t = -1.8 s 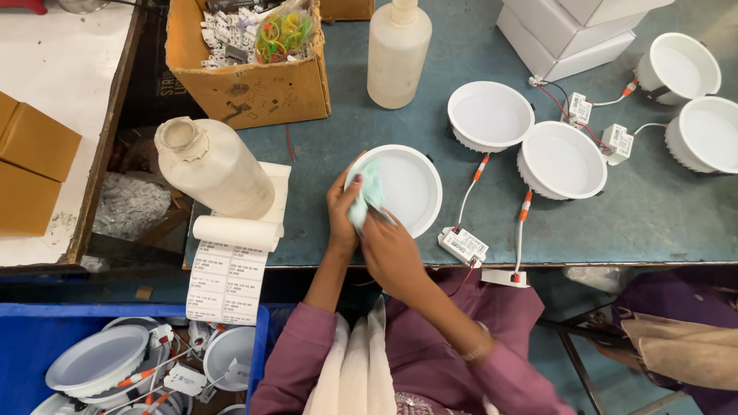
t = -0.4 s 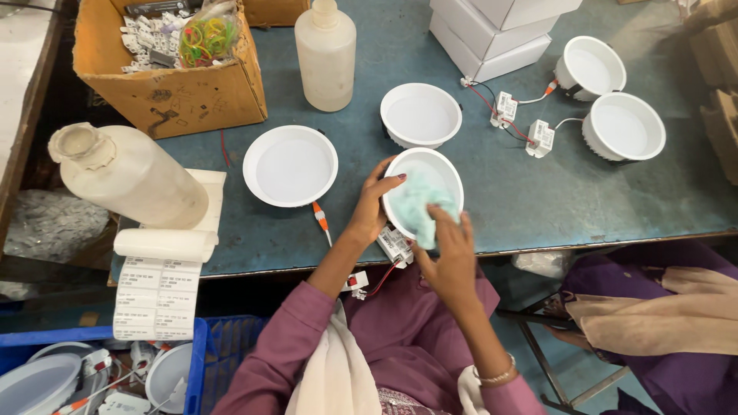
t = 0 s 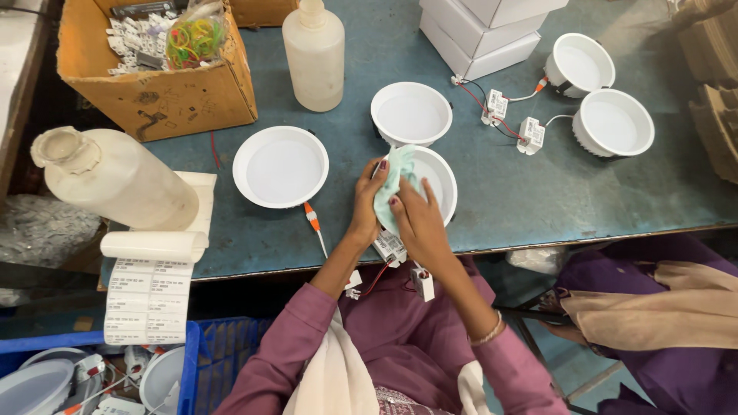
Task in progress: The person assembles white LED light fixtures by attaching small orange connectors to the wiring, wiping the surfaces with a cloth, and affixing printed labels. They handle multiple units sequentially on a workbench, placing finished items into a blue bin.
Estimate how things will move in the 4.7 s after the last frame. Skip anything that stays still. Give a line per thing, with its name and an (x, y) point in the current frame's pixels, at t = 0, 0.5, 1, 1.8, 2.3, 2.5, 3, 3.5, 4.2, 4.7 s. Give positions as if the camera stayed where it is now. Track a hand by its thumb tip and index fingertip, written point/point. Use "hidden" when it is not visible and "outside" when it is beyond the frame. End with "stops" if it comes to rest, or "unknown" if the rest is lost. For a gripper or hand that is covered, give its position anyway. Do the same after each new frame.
mint green cloth: (394, 184) (390, 213) (398, 206) (400, 176) (434, 174) (389, 159) (442, 191) (423, 169) (404, 236) (405, 225)
round white LED light fixture: (417, 189) (416, 188) (420, 188) (423, 186) (415, 191) (424, 198) (424, 194) (417, 193) (417, 194) (436, 197)
left hand: (381, 167)/(392, 161) (383, 171)/(394, 164) (390, 172)/(395, 160) (390, 172)/(394, 163) (390, 192)/(393, 160) (390, 192)/(391, 163) (395, 195)/(400, 161) (396, 189)/(398, 160) (393, 171)/(399, 161) (391, 165)/(412, 164)
right hand: (393, 200)/(396, 179) (401, 237)/(393, 224) (400, 233)/(398, 219) (400, 202)/(395, 190) (445, 187)/(449, 173) (405, 175)/(396, 148) (451, 200)/(456, 183) (437, 172)/(435, 127) (406, 248)/(407, 222) (404, 246)/(405, 227)

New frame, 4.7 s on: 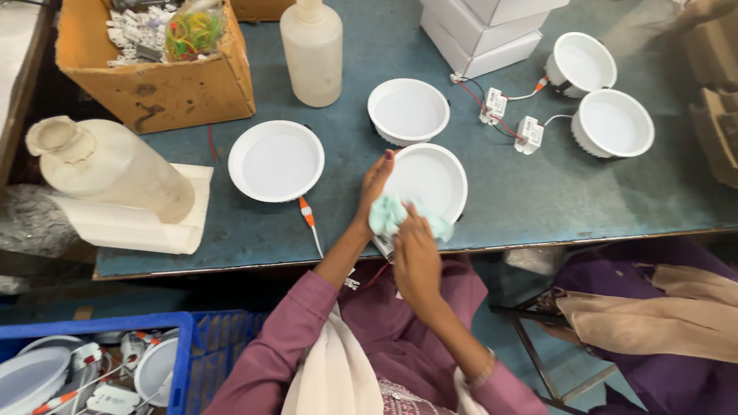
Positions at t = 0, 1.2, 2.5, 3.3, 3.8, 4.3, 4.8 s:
mint green cloth: (399, 217) (424, 211) (505, 175) (396, 161) (398, 161) (414, 161) (430, 158)
round white LED light fixture: (426, 187) (459, 194) (495, 193) stops
round white LED light fixture: (408, 111) (408, 111) (398, 164) (393, 199) (392, 189) stops
left hand: (385, 157)/(408, 156) (437, 153)/(441, 146) (370, 143)/(366, 147) (374, 161)/(377, 156) (370, 157)/(375, 155) (371, 156)/(376, 157) (365, 154)/(370, 155)
right hand: (398, 238)/(399, 219) (423, 238)/(418, 218) (525, 172)/(521, 158) (389, 192)/(389, 173) (399, 182)/(402, 159) (414, 197)/(403, 171) (423, 204)/(419, 182)

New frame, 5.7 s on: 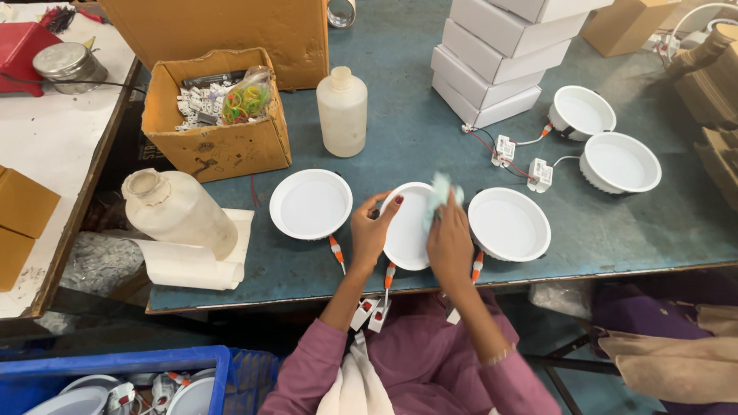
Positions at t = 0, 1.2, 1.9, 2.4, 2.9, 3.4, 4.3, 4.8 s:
mint green cloth: (441, 196) (395, 211) (449, 199) (398, 249) (426, 231) (426, 236) (391, 191) (403, 198)
left hand: (401, 202)/(397, 198) (370, 193)/(397, 205) (418, 188)/(416, 187) (401, 185)/(403, 191) (399, 184)/(401, 196) (396, 186)/(399, 199) (369, 192)/(385, 196) (387, 200)/(391, 192)
right hand: (435, 220)/(438, 202) (393, 253)/(400, 212) (464, 234)/(451, 206) (386, 286)/(392, 247) (435, 242)/(440, 212) (452, 254)/(431, 223) (392, 199)/(382, 175) (421, 193)/(409, 174)

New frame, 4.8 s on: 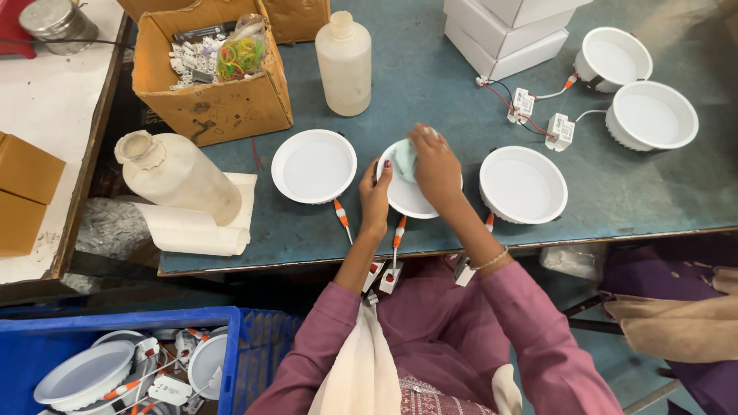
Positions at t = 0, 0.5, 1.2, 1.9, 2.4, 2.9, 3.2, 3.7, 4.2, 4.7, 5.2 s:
mint green cloth: (405, 160) (441, 203) (420, 213) (294, 135) (199, 77) (199, 77) (199, 77) (199, 77) hidden hidden hidden
round white LED light fixture: (419, 179) (417, 182) (411, 176) (398, 179) (420, 185) (430, 233) (429, 231) (438, 233) (410, 229) stops
left hand: (388, 163)/(392, 154) (381, 166)/(388, 158) (409, 183)/(380, 154) (225, 52)/(218, 56) (392, 265)/(385, 236) (393, 247)/(391, 248) (426, 180)/(424, 176) (425, 162)/(424, 162) (424, 160)/(424, 158) (372, 197)/(366, 166) (230, 241)/(139, 245)
right hand: (424, 155)/(411, 134) (451, 221)/(444, 190) (438, 199)/(429, 184) (394, 229)/(397, 208) (447, 197)/(443, 199) (479, 253)/(466, 231) (464, 265)/(467, 234) (460, 263)/(474, 232) (407, 272)/(400, 268) (398, 302)/(392, 302) (252, 244)/(243, 224)

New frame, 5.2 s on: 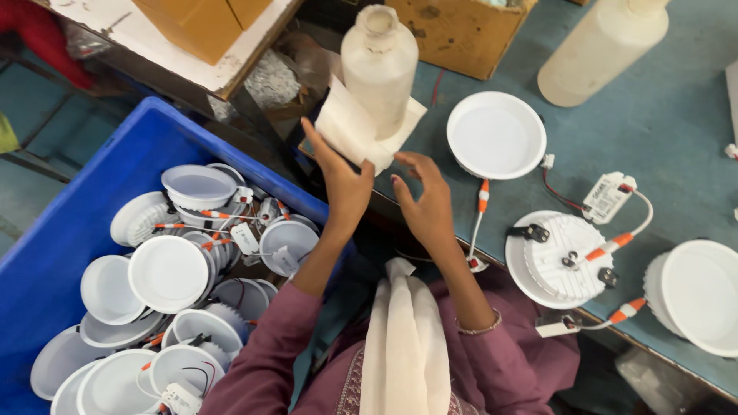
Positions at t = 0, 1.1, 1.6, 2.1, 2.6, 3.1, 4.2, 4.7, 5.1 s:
roll of printed labels: (352, 130) (342, 145) (341, 146) (347, 147) (348, 147) (351, 149) (336, 146) stops
small printed label sticker: hidden hidden hidden hidden hidden (339, 180) (549, 292) (573, 304) (510, 303)
left hand: (370, 160)/(304, 119) (313, 196)/(318, 191) (314, 189)/(325, 191) (331, 192)/(335, 190) (335, 191)/(340, 188) (333, 189)/(335, 190) (512, 303)/(526, 300) (534, 311)/(542, 308) (514, 294)/(520, 295)
right hand: (394, 177)/(398, 154) (317, 197)/(315, 182) (321, 193)/(326, 181) (335, 191)/(342, 182) (342, 186)/(346, 183) (364, 181)/(359, 184) (535, 301)/(546, 298) (537, 325)/(552, 312) (555, 323)/(556, 313)

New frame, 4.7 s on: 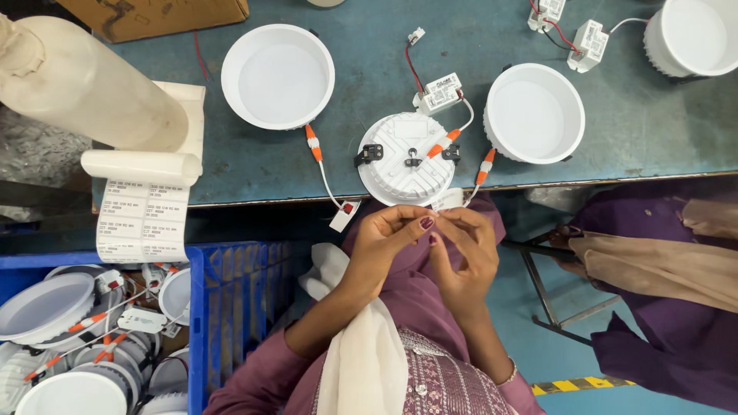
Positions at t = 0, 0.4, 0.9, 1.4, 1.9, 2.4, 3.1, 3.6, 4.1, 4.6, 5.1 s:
small printed label sticker: (445, 202) (403, 230) (444, 215) (466, 206) (466, 210) (515, 223) (447, 212) (467, 171) (430, 149) (426, 143) (421, 149)
left hand: (424, 225)/(432, 216) (408, 215)/(414, 212) (418, 186)/(420, 184) (443, 194)/(449, 198) (435, 203)/(449, 205) (442, 218)/(455, 234) (411, 217)/(415, 206) (433, 137)/(426, 131) (411, 130)/(412, 125) (405, 144)/(404, 138) (403, 149)/(401, 145)
right hand: (433, 236)/(437, 218) (452, 220)/(448, 210) (461, 209)/(460, 201) (490, 218)/(488, 212) (472, 208)/(477, 207) (529, 233)/(529, 229) (471, 225)/(472, 221) (484, 183)/(483, 178) (448, 157)/(447, 156) (444, 163)/(443, 156) (452, 179)/(453, 167)

